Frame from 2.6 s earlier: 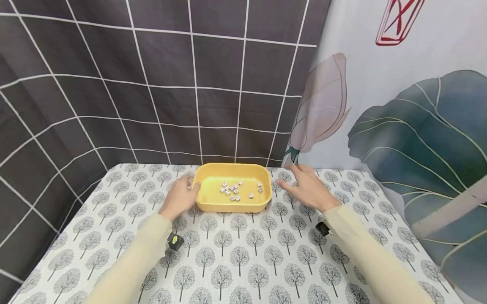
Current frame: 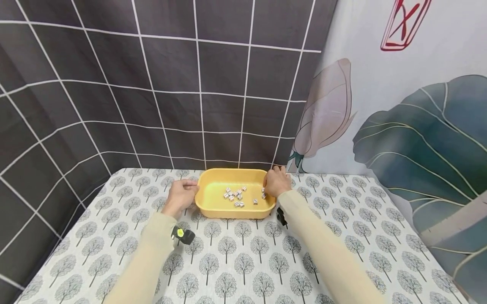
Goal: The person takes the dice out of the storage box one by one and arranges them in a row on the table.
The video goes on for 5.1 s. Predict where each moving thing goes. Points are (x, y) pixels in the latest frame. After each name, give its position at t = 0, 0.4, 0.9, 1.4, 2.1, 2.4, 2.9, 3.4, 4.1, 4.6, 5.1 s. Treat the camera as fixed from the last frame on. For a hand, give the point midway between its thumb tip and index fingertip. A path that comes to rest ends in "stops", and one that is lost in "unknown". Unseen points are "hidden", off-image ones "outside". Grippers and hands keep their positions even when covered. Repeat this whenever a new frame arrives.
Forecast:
small white die: (263, 190) (263, 190) (261, 188) (264, 185) (273, 180) (281, 181) (284, 186) (287, 193) stops
right hand: (268, 192) (266, 192) (264, 192) (268, 187) (278, 183) (285, 183) (289, 189) (291, 196) (291, 199) (291, 199) (288, 192)

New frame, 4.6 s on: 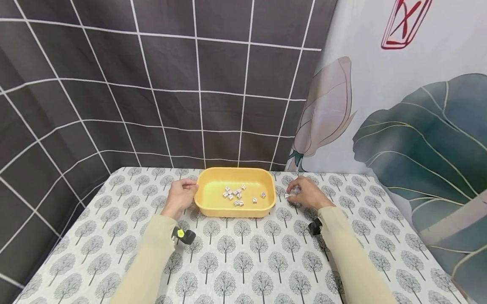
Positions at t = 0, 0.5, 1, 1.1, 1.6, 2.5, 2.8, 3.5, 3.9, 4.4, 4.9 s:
small white die: (263, 195) (263, 195) (263, 195) (263, 195) (263, 195) (263, 195) (262, 195) (260, 192) (261, 191) (265, 188) (272, 186)
right hand: (290, 198) (287, 191) (279, 187) (276, 186) (267, 190) (269, 198) (269, 195) (264, 196) (265, 195) (270, 192) (276, 189)

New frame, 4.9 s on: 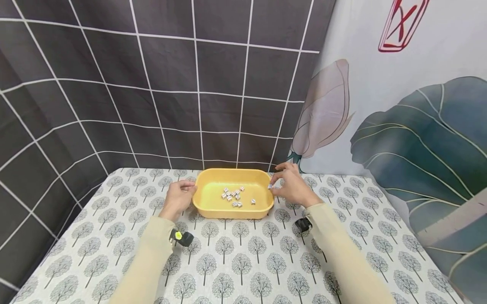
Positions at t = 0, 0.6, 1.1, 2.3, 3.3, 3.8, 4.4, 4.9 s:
small white die: (270, 187) (282, 187) (289, 189) (290, 196) hidden hidden hidden hidden
right hand: (274, 190) (287, 190) (293, 192) (295, 200) (282, 191) (271, 192) (263, 197) (259, 202)

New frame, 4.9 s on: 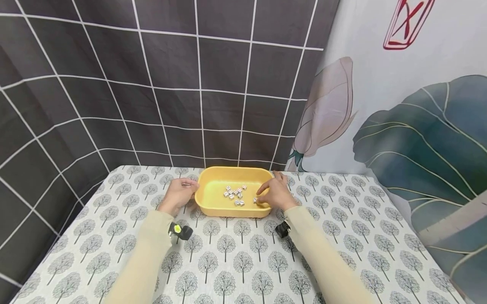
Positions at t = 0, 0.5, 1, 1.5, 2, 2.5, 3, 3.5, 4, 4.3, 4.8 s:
small white die: (255, 200) (255, 200) (258, 195) (263, 191) (271, 188) (279, 185) (290, 185) (299, 190) (299, 194) (298, 194) (294, 194)
right hand: (260, 200) (259, 203) (261, 199) (267, 195) (276, 191) (284, 188) (295, 188) (303, 193) (303, 197) stops

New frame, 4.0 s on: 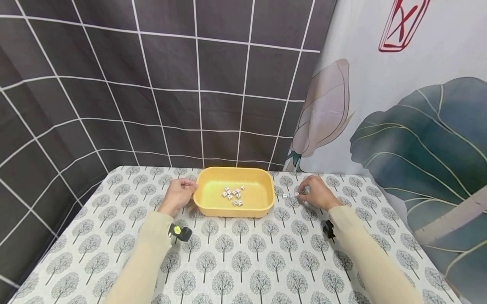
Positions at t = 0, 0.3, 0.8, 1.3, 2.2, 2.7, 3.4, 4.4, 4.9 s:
right hand: (301, 197) (300, 197) (297, 197) (295, 194) (274, 185) (258, 184) (248, 187) stops

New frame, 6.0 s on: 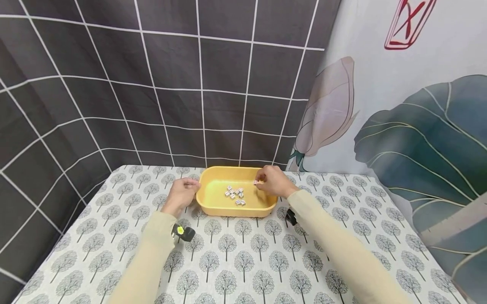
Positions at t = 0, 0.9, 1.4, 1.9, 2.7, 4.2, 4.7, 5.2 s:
small white die: (256, 182) (269, 181) (277, 184) (288, 185) (300, 191) hidden hidden hidden
right hand: (259, 185) (273, 184) (281, 187) (292, 187) (304, 193) (297, 190) (286, 188) (273, 190)

